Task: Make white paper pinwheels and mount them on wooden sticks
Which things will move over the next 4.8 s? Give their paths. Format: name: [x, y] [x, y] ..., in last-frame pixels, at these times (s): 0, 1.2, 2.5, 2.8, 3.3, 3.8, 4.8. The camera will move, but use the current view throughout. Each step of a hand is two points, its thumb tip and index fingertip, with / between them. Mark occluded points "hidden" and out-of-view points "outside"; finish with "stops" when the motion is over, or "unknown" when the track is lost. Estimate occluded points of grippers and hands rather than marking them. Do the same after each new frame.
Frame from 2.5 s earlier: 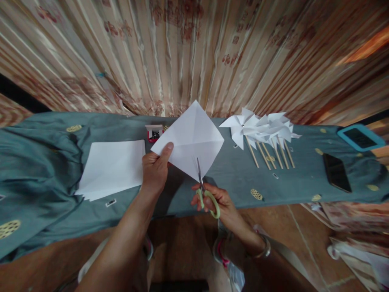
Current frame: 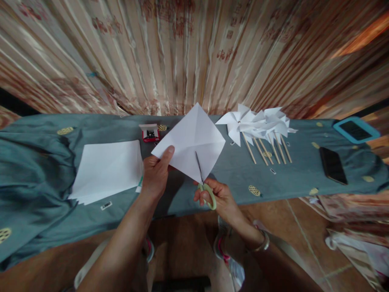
creased white paper square: [194, 144] hidden [207, 158] [199, 154] [174, 137] [182, 141] [185, 141]
green-handled scissors: [202, 181] [199, 187] [236, 159] [229, 159] [205, 185] stops
right hand: [201, 191]/[198, 193] [198, 204]/[191, 195] [223, 166]/[226, 162] [215, 170]/[218, 167] [203, 199]/[199, 196] [201, 199]/[197, 199] [201, 196]/[197, 195]

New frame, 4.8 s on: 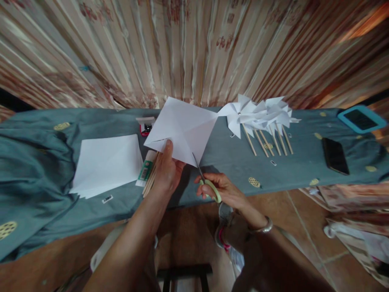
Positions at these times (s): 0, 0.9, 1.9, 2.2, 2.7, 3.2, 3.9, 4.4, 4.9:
creased white paper square: [183, 133] [181, 132] [179, 134] [180, 134] [182, 135] [187, 137] [190, 138] [190, 136] [193, 140]
left hand: [169, 140]/[172, 134] [167, 140]/[170, 133] [166, 140]/[169, 132] [168, 140]/[169, 133] [170, 141]/[171, 133] [174, 143]/[174, 135] [177, 145]/[177, 136] [178, 146]/[180, 139] [181, 146]/[184, 143]

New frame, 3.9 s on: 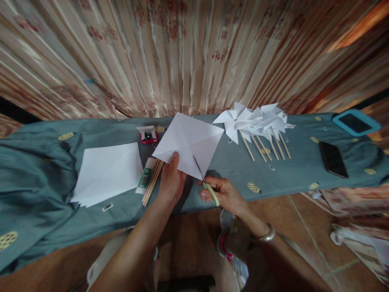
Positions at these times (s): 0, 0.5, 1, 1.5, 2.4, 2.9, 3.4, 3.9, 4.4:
creased white paper square: [189, 145] [189, 144] [192, 147] [194, 150] [191, 150] [185, 152] [208, 176] [209, 150] [200, 149]
green-handled scissors: [204, 180] [204, 179] [205, 180] [206, 179] [204, 183] [240, 164] [234, 159] [239, 152] [232, 153]
left hand: [176, 152]/[177, 144] [177, 153]/[179, 147] [180, 153]/[183, 151] [183, 154]/[186, 154] [181, 153]/[183, 151] [173, 154]/[172, 150] [194, 171]/[192, 171] [193, 159]/[197, 159] [192, 156]/[194, 149]
right hand: [198, 195]/[199, 191] [198, 194]/[200, 192] [198, 194]/[197, 189] [199, 194]/[203, 193] [199, 198]/[199, 194] [244, 170]/[228, 169] [225, 170]/[225, 165] [226, 157]/[228, 155] [220, 157]/[222, 155]

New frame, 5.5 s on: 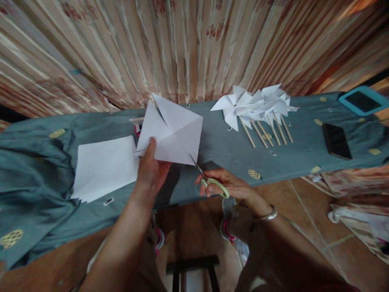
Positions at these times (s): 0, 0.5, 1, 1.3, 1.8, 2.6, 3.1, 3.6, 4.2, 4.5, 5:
creased white paper square: [172, 134] [175, 135] [176, 135] [175, 134] [173, 134] [178, 132] [181, 131] [179, 130] [178, 129] [179, 129] [188, 135]
green-handled scissors: [202, 174] [203, 174] [203, 175] [202, 174] [202, 174] [206, 171] [207, 170] [207, 168] [206, 166] [206, 167] [209, 168]
left hand: [153, 138]/[154, 129] [156, 139]/[159, 132] [156, 139]/[159, 131] [156, 139]/[157, 131] [155, 138]/[157, 130] [161, 137]/[165, 129] [164, 135]/[168, 127] [163, 133]/[166, 127] [161, 133]/[164, 126] [163, 133]/[165, 127] [173, 138]/[176, 134]
right hand: [205, 189]/[198, 186] [204, 189]/[199, 187] [204, 190]/[199, 187] [202, 190]/[199, 187] [204, 192]/[199, 185] [211, 192]/[203, 183] [211, 191]/[204, 183] [208, 188]/[203, 180] [204, 183]/[202, 178] stops

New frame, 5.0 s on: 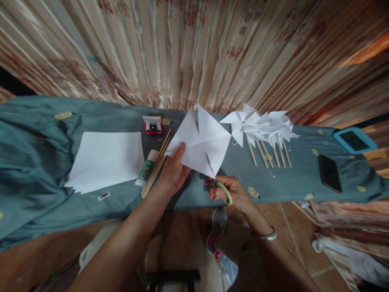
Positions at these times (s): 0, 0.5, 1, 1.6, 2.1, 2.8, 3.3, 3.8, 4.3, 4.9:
creased white paper square: [200, 142] [199, 143] [199, 144] [201, 146] [205, 149] [204, 148] [203, 147] [203, 147] [199, 147] [196, 155]
green-handled scissors: [215, 178] [214, 179] [213, 179] [216, 180] [217, 180] [215, 181] [215, 180] [215, 180] [212, 182] [250, 162]
left hand: [185, 143]/[189, 140] [183, 143]/[186, 141] [183, 144]/[186, 140] [186, 147]/[190, 145] [189, 150]/[193, 147] [188, 148]/[192, 146] [186, 149]/[189, 144] [187, 149]/[190, 145] [183, 146]/[187, 143] [180, 152]/[183, 147]
right hand: [214, 193]/[206, 186] [211, 193]/[206, 187] [210, 194]/[205, 188] [212, 194]/[205, 188] [213, 193]/[210, 191] [212, 192]/[207, 190] [211, 192]/[207, 190] [209, 191]/[207, 191] [211, 197]/[206, 192] [244, 166]/[236, 164]

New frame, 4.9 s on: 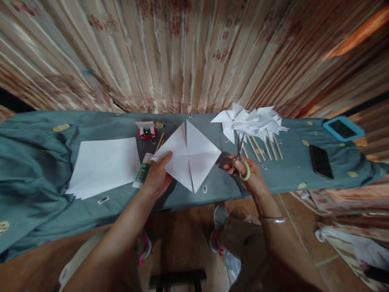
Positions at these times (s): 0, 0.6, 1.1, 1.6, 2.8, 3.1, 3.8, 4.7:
creased white paper square: [188, 155] [200, 173] [193, 162] [194, 151] [162, 135] [166, 137] [174, 140] [181, 137]
green-handled scissors: [239, 157] [222, 159] [220, 153] [219, 150] [198, 177] [196, 177] [196, 177] [201, 177]
left hand: [173, 153]/[175, 148] [187, 165]/[187, 163] [177, 158]/[178, 151] [184, 160]/[187, 146] [152, 140]/[151, 131] [155, 140]/[156, 132] [163, 143]/[162, 135] [172, 143]/[171, 135]
right hand: [233, 161]/[228, 160] [215, 172]/[213, 168] [209, 164]/[210, 159] [206, 157]/[206, 154] [200, 187]/[192, 189] [197, 190]/[190, 190] [194, 188]/[189, 188] [197, 191]/[193, 186]

